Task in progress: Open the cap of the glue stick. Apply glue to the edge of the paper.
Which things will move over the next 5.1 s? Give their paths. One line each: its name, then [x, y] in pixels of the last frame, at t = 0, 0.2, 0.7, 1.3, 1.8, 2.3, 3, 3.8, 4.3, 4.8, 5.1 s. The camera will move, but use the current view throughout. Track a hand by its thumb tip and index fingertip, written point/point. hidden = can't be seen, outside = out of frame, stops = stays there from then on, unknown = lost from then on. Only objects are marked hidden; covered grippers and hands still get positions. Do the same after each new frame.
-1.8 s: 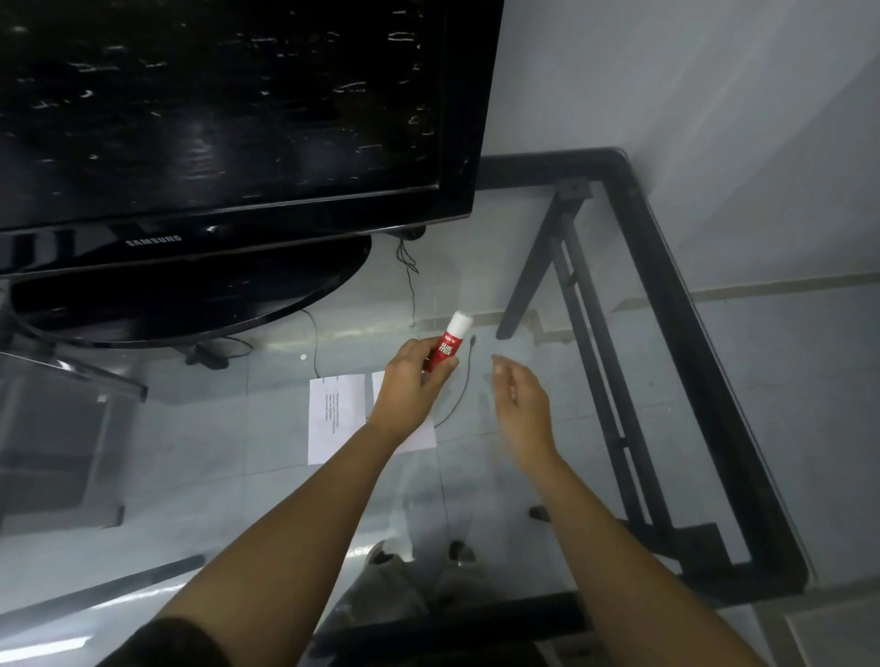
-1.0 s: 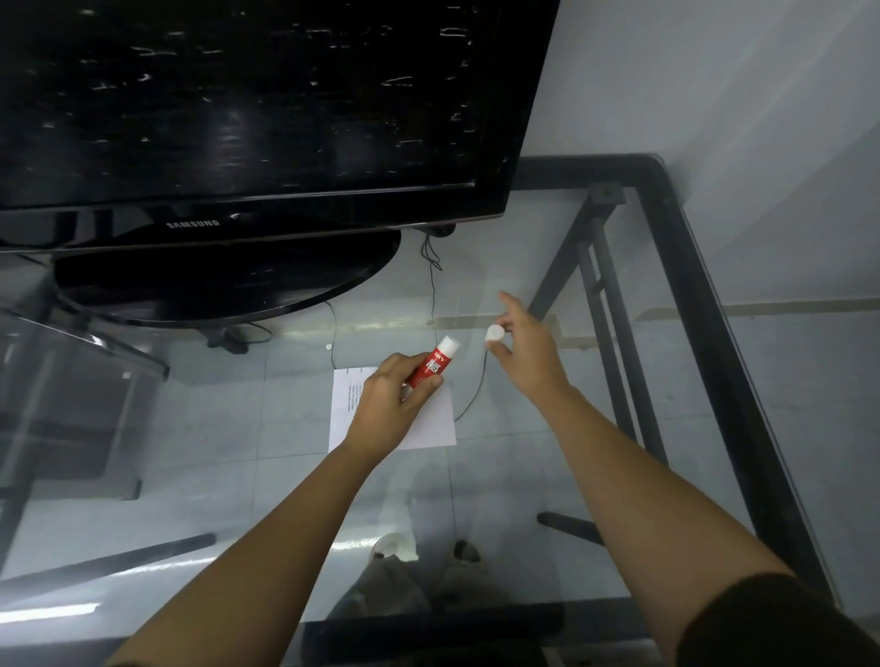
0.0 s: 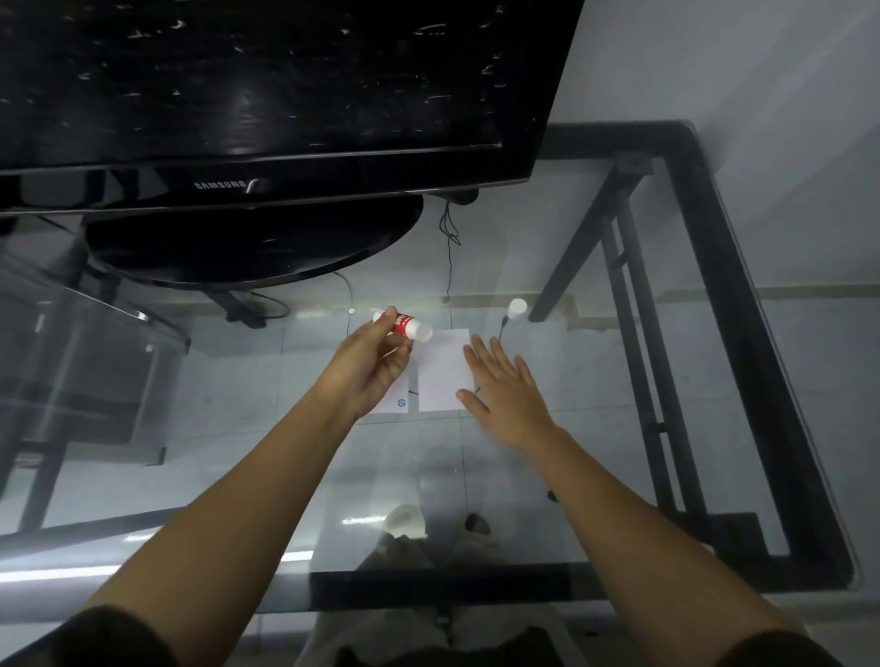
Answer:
red and white glue stick: [404, 326] [405, 330] [439, 336] [441, 346] [440, 347] [435, 347] [433, 342] [391, 316] [412, 395] [415, 332] [427, 373]
left hand: [395, 309]/[404, 321] [395, 316]/[407, 325] [416, 339]/[421, 344] [425, 361]/[422, 350] [419, 362]/[404, 350] [418, 372]/[405, 351] [423, 363]/[415, 339] [381, 294]/[387, 311] [427, 407]/[423, 389] [428, 348]/[422, 337] [437, 389]/[434, 374]
right hand: [460, 387]/[469, 342] [459, 387]/[469, 341] [448, 338]/[446, 322] [459, 320]/[446, 336] [456, 325]/[443, 334] [450, 324]/[440, 336] [446, 332]/[438, 324] [451, 395]/[465, 341] [450, 400]/[466, 343] [454, 397]/[466, 343] [459, 397]/[466, 342]

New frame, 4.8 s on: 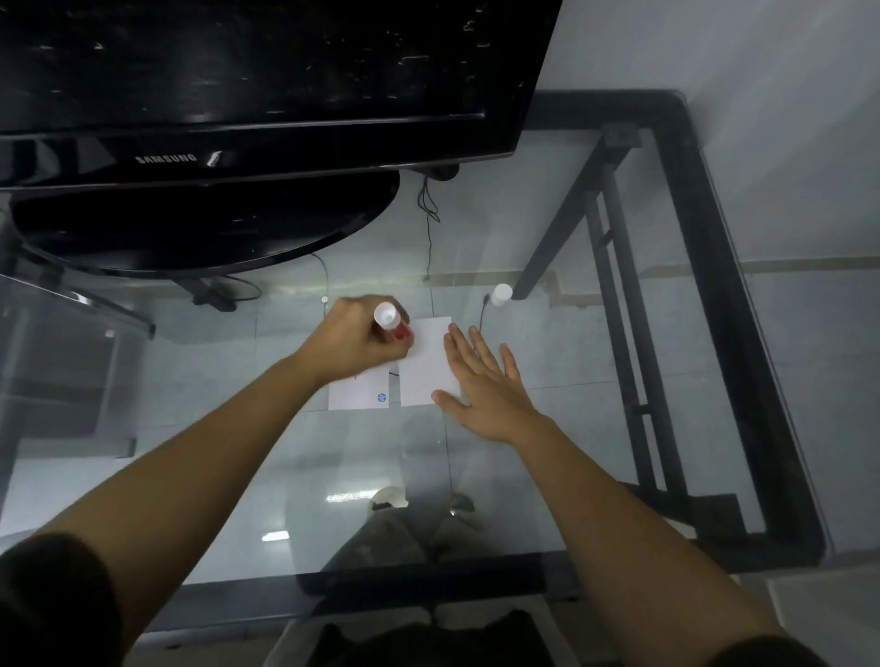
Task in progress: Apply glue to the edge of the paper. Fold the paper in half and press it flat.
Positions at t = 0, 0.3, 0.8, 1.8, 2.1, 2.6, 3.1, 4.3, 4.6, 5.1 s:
red and white glue stick: [393, 323] [408, 367] [408, 365] [418, 345] [424, 322] [432, 318] [439, 321] [477, 263] stops
left hand: [408, 340]/[401, 328] [418, 383]/[415, 368] [422, 388]/[417, 371] [433, 367]/[428, 350] [434, 340]/[427, 326] [443, 337]/[436, 324] [450, 339]/[442, 326] [482, 284]/[479, 256] [437, 311]/[427, 275] [423, 349]/[407, 320]
right hand: [437, 389]/[448, 332] [442, 389]/[448, 331] [442, 389]/[448, 330] [443, 387]/[471, 326] stops

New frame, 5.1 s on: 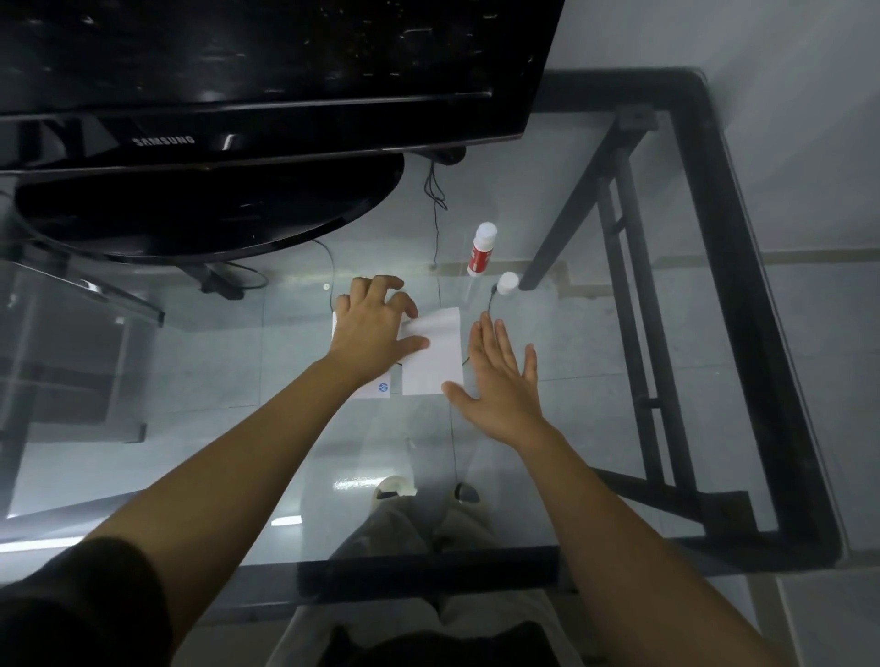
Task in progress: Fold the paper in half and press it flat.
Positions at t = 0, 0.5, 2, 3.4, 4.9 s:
white paper printed on one side: [373, 386] [373, 386] [435, 353] [429, 359] [427, 358]
left hand: [425, 337]/[409, 308] [423, 329]/[406, 295] [405, 329]/[405, 315] [403, 326]/[380, 310] [427, 374]/[412, 311]
right hand: [444, 377]/[477, 318] [445, 372]/[460, 330] [417, 416]/[430, 363] [451, 319]/[467, 303] [441, 368]/[444, 317]

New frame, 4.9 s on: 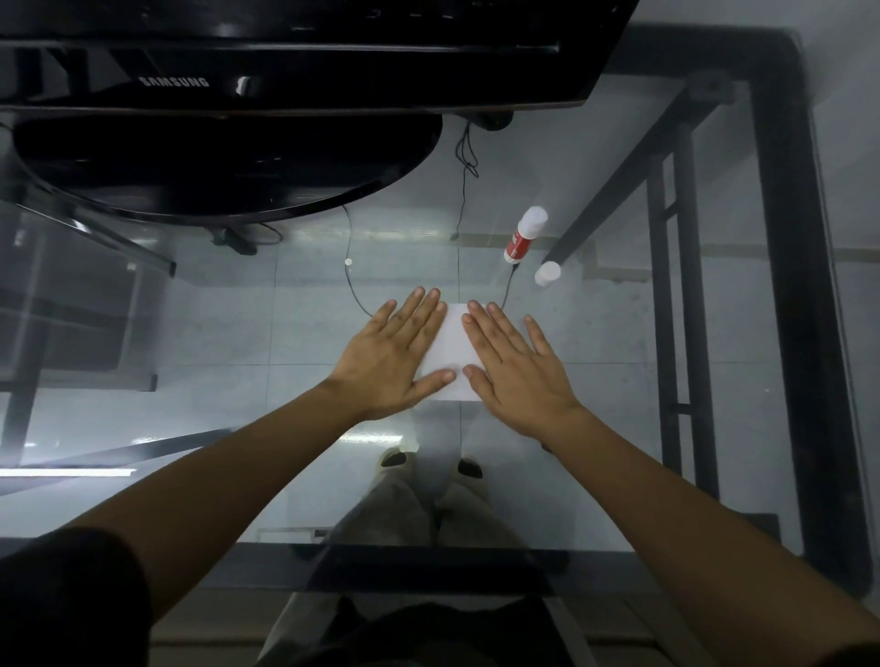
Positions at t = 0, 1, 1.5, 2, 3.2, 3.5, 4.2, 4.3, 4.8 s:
left hand: [452, 369]/[439, 297] [438, 352]/[425, 301] [437, 353]/[424, 304] [437, 353]/[426, 303] [437, 356]/[427, 305] [440, 352]/[426, 303] [435, 356]/[445, 301] [441, 357]/[439, 303] [444, 365]/[431, 312]
right hand: [467, 363]/[474, 306] [469, 370]/[478, 314] [472, 405]/[475, 354] [477, 376]/[481, 319] [482, 361]/[465, 314] [468, 377]/[472, 310] stops

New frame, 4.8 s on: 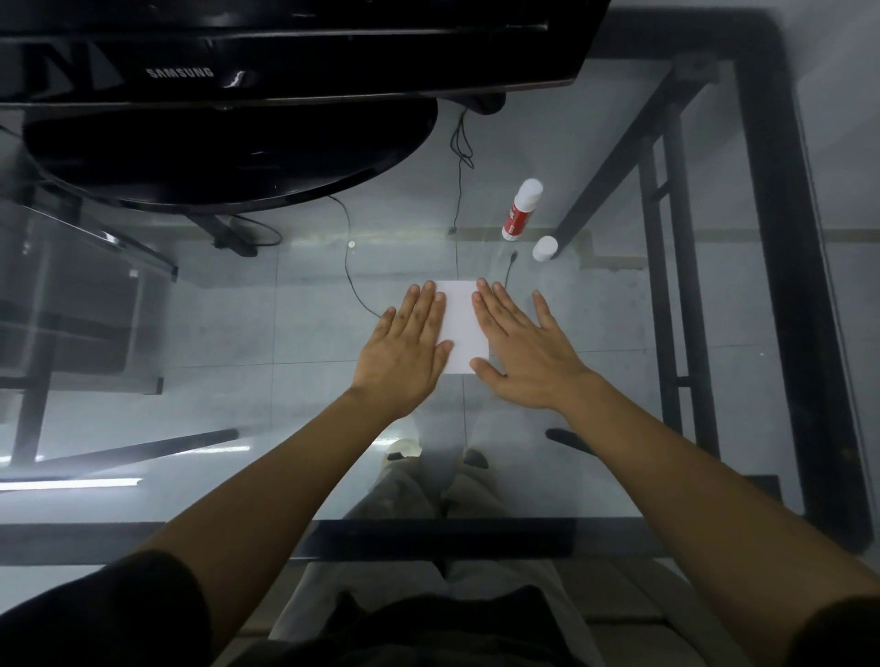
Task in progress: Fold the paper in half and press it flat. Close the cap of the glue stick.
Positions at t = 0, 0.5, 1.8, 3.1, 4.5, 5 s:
red and white glue stick: [520, 215] [520, 215] [453, 143] [476, 81] [475, 62] [473, 110]
left hand: [449, 340]/[434, 290] [517, 243]/[496, 199] [404, 209]/[386, 183] [401, 80]/[453, 182] [403, 56]/[431, 191] [463, 171]/[428, 113]
right hand: [470, 351]/[478, 285] [522, 343]/[548, 294] [483, 51]/[473, 95] outside/[499, 30] outside [513, 12]/[490, 64]

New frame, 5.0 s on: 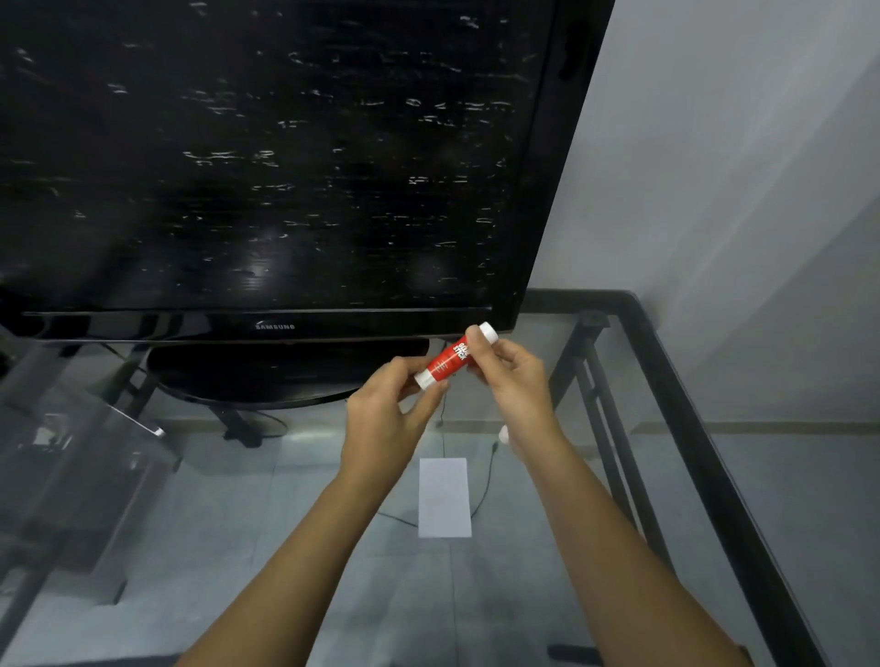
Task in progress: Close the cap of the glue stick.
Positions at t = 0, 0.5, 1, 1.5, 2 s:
red and white glue stick: [452, 359] [427, 355] [442, 341] [446, 338] [451, 334]
white glue stick cap: [505, 435] [496, 433] [486, 313] [480, 317] [485, 307]
left hand: [448, 390]/[431, 364] [421, 381]/[404, 365] [438, 372]/[421, 350] [431, 370]/[420, 343] [443, 364]/[428, 340]
right hand: [466, 333]/[459, 343] [505, 436]/[498, 417] [490, 314]/[491, 298] [483, 321]/[480, 289] [471, 319]/[479, 297]

